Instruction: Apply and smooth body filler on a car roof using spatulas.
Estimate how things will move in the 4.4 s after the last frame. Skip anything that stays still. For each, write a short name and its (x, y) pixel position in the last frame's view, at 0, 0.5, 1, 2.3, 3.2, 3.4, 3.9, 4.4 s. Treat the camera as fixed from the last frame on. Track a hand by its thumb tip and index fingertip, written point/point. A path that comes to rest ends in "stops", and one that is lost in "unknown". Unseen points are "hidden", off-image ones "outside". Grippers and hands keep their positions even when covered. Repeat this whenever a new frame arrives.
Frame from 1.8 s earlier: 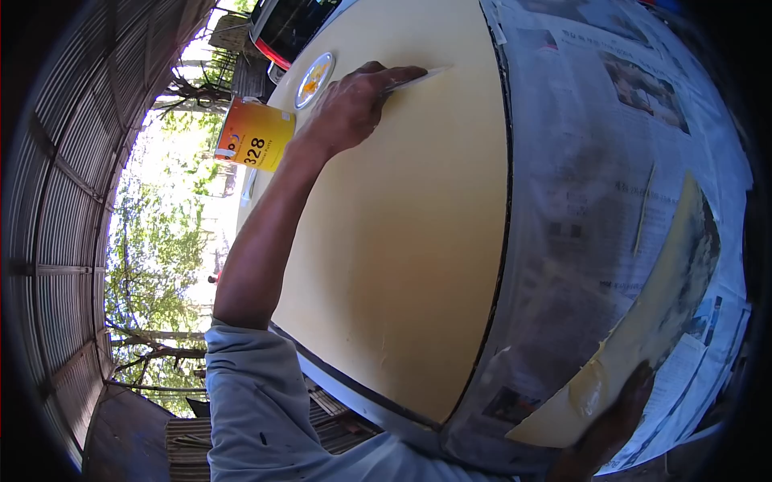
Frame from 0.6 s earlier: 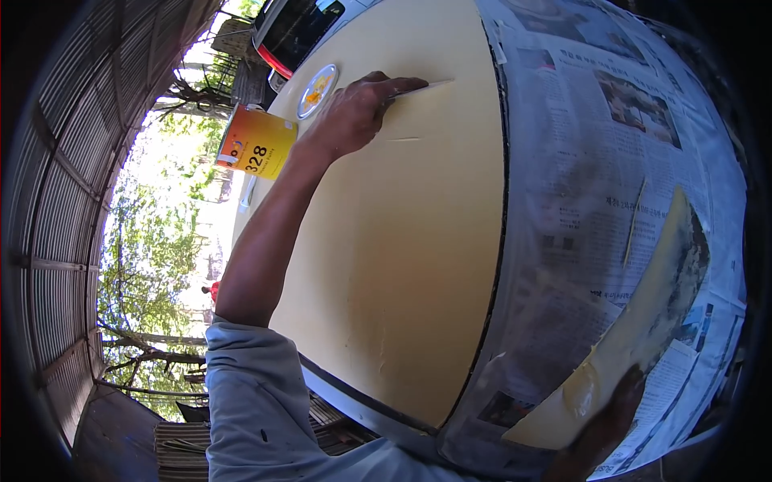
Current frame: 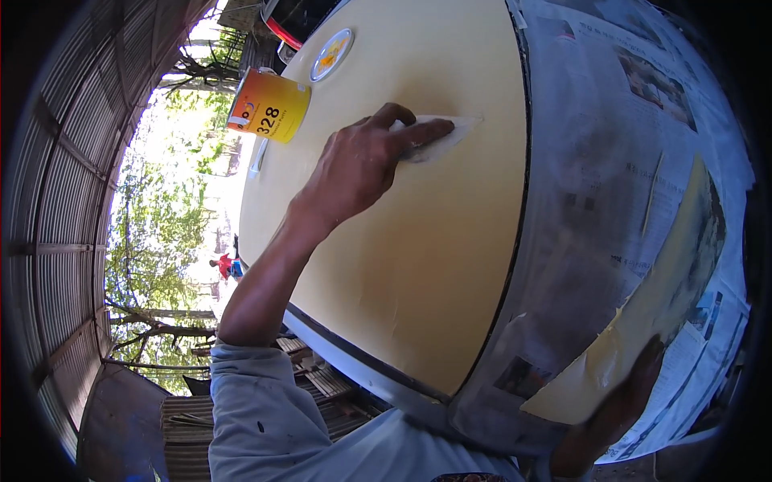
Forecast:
small square filler spatula: (434, 136) (413, 274) (399, 351) (415, 52) (415, 228) (409, 284) (383, 366) (371, 372)
long wide metal spatula: (651, 307) (650, 299) (639, 295) (627, 310) (627, 307) (626, 306) (617, 304) (499, 338)
left hand: (392, 152)/(433, 127) (384, 288)/(434, 266) (390, 369)/(421, 352) (389, 69)/(427, 43) (379, 241)/(434, 215) (378, 301)/(429, 279) (378, 382)/(405, 367) (362, 387)/(378, 386)
right hand: (637, 360)/(644, 339) (637, 355)/(650, 326) (610, 355)/(644, 318) (629, 350)/(611, 320) (618, 350)/(619, 316) (618, 355)/(624, 320) (626, 341)/(608, 309) (533, 356)/(512, 311)

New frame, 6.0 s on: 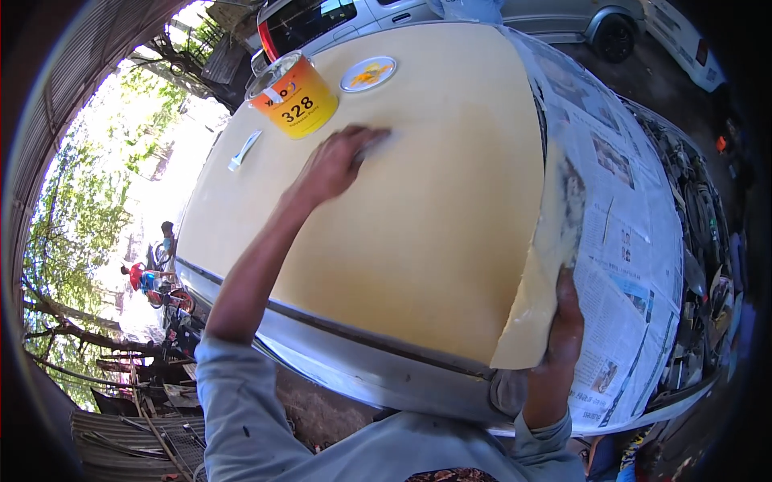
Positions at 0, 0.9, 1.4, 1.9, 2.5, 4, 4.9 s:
small square filler spatula: (375, 143) (382, 323) (398, 286) (393, 101) (416, 129) (419, 90) (350, 326)
long wide metal spatula: (545, 259) (478, 260) (470, 216) (595, 237) (595, 239) (595, 245) (593, 237)
left hand: (359, 159)/(389, 134) (366, 349)/(395, 315) (370, 319)/(421, 304) (380, 105)/(389, 92) (398, 129)/(412, 127) (396, 94)/(407, 86) (331, 329)/(362, 311)
right hand: (575, 276)/(543, 252) (500, 264)/(480, 254) (493, 234)/(483, 221) (615, 252)/(606, 242) (614, 256)/(606, 247) (612, 267)/(604, 257) (600, 264)/(607, 245)

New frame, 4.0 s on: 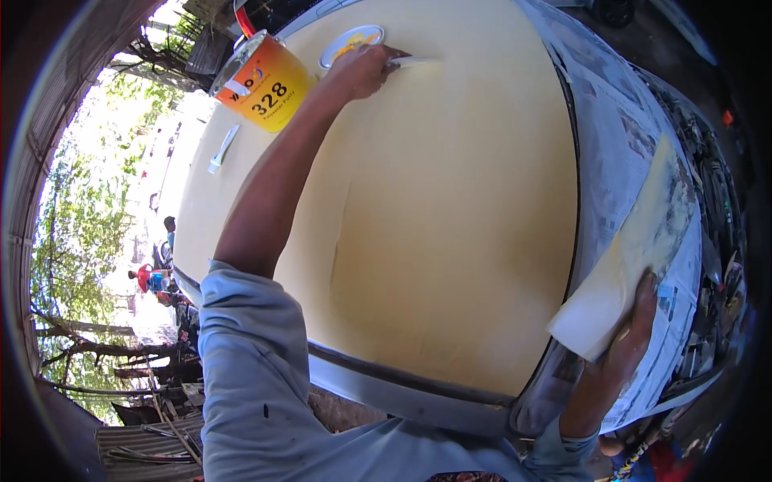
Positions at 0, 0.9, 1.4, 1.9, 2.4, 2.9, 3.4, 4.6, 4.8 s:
small square filler spatula: (413, 61) (351, 357) (370, 74) (359, 183) (325, 337) (385, 71) (383, 64) (393, 464) (368, 452)
long wide metal spatula: (630, 251) (628, 242) (638, 256) (630, 245) (634, 247) (629, 256) (630, 257) (442, 342) (436, 400)
left hand: (385, 68)/(397, 58) (330, 360)/(363, 342) (353, 80)/(361, 69) (336, 192)/(374, 172) (301, 343)/(329, 317) (366, 78)/(374, 65) (368, 73)/(370, 61) (375, 470)/(390, 480) (356, 459)/(370, 463)
right hand: (648, 282)/(637, 264) (635, 277)/(641, 249) (654, 289)/(647, 269) (631, 291)/(650, 264) (635, 284)/(647, 257) (648, 292)/(640, 271) (646, 293)/(639, 273) (469, 385)/(447, 357) (463, 417)/(438, 389)

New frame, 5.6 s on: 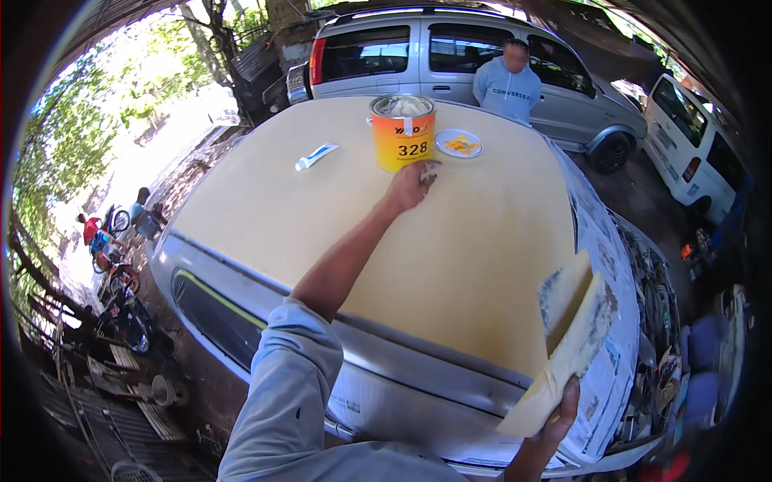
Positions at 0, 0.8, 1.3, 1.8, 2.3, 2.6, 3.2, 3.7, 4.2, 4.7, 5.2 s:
small square filler spatula: (563, 299) (597, 292) (526, 268) (313, 319) (331, 418) (340, 434) (423, 350) (429, 160) (434, 153) (436, 203) (376, 306)
long wide metal spatula: (567, 359) (598, 336) (547, 326) (380, 369) (430, 368) (443, 370) (583, 295) (614, 328) (613, 351) (602, 327) (600, 327)
orange and yellow 328 putty can: (403, 134) (372, 114) stops
round metal lid with orange hardener: (458, 145) (459, 147) (492, 149) stops
left hand: (433, 178)/(437, 165) (446, 152)/(438, 140) (468, 185)/(477, 193) (314, 337)/(323, 319) (333, 439)/(335, 419) (338, 455)/(346, 425) (393, 354)/(426, 341) (419, 161)/(426, 156) (428, 151)/(426, 144) (424, 200)/(445, 199) (352, 315)/(382, 297)
right hand: (575, 386)/(567, 362) (572, 364)/(595, 358) (553, 357)/(549, 337) (404, 391)/(391, 382) (443, 384)/(430, 368) (471, 384)/(443, 371) (561, 348)/(596, 310) (603, 353)/(627, 339) (599, 362)/(626, 354) (590, 352)/(627, 329) (585, 345)/(620, 327)

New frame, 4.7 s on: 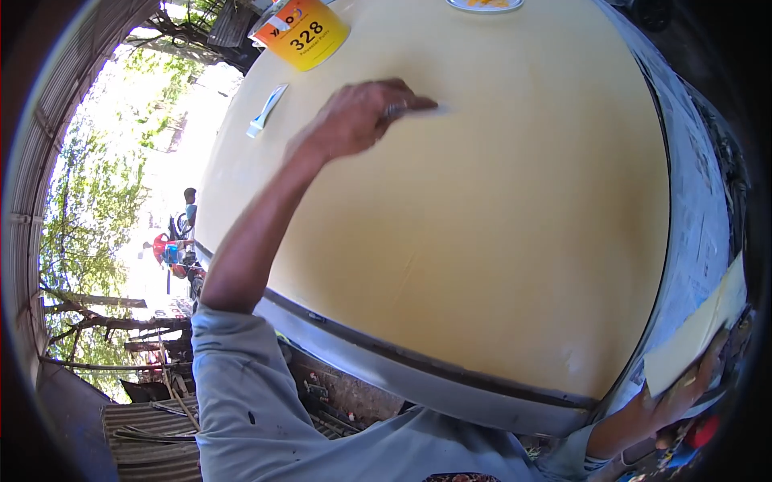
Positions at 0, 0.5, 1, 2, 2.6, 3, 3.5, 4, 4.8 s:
small square filler spatula: (417, 111) (347, 310) (417, 31) (385, 307) (373, 44) (376, 87) (344, 305) (364, 45) (364, 262)
long wide metal spatula: (700, 328) (697, 324) (695, 349) (700, 301) (698, 322) (696, 337) (691, 317) (694, 332) (697, 295)
left hand: (395, 114)/(430, 100) (320, 327)/(350, 298) (403, 36)/(408, 26) (369, 314)/(413, 313) (359, 50)/(371, 40) (365, 91)/(383, 78) (327, 320)/(359, 304) (357, 51)/(361, 41) (334, 275)/(377, 258)
right hand: (670, 377)/(727, 338) (668, 364)/(721, 322) (672, 354)/(715, 328) (664, 367)/(720, 322) unknown

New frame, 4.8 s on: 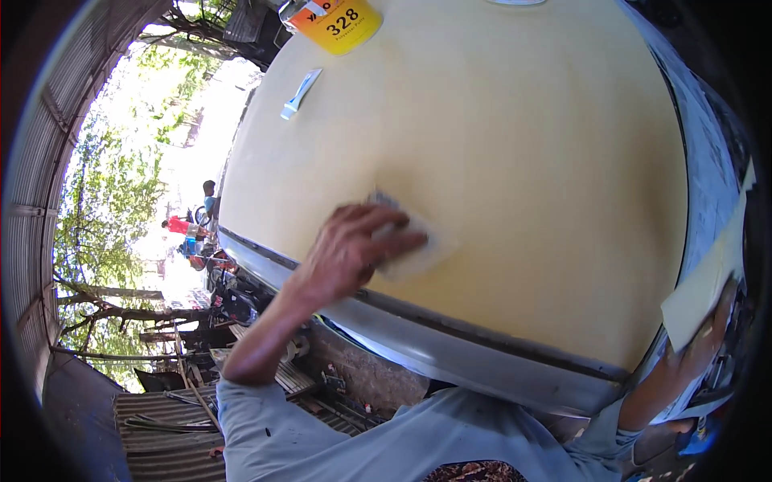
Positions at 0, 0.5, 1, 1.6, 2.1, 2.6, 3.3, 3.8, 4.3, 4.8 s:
small square filler spatula: (408, 236) (422, 424) (385, 83) (425, 84) (377, 304) (341, 314) (374, 43) (374, 46) (371, 162) (318, 172)
long wide metal spatula: (712, 271) (494, 282) (657, 272) (658, 270) (621, 250) (437, 250) hidden hidden (662, 226) hidden
left hand: (376, 249)/(421, 231) (402, 433)/(413, 434) (370, 100)/(397, 73) (413, 90)/(434, 78) (357, 314)/(394, 299) (335, 345)/(347, 324) (360, 52)/(363, 41) (361, 53)/(360, 43) (349, 164)/(379, 148) (297, 195)/(329, 164)
right hand: (703, 299)/(728, 274) (512, 329)/(515, 297) (673, 299)/(650, 250) (651, 320)/(678, 284) (636, 285)/(627, 248) (481, 294)/(469, 267) unknown

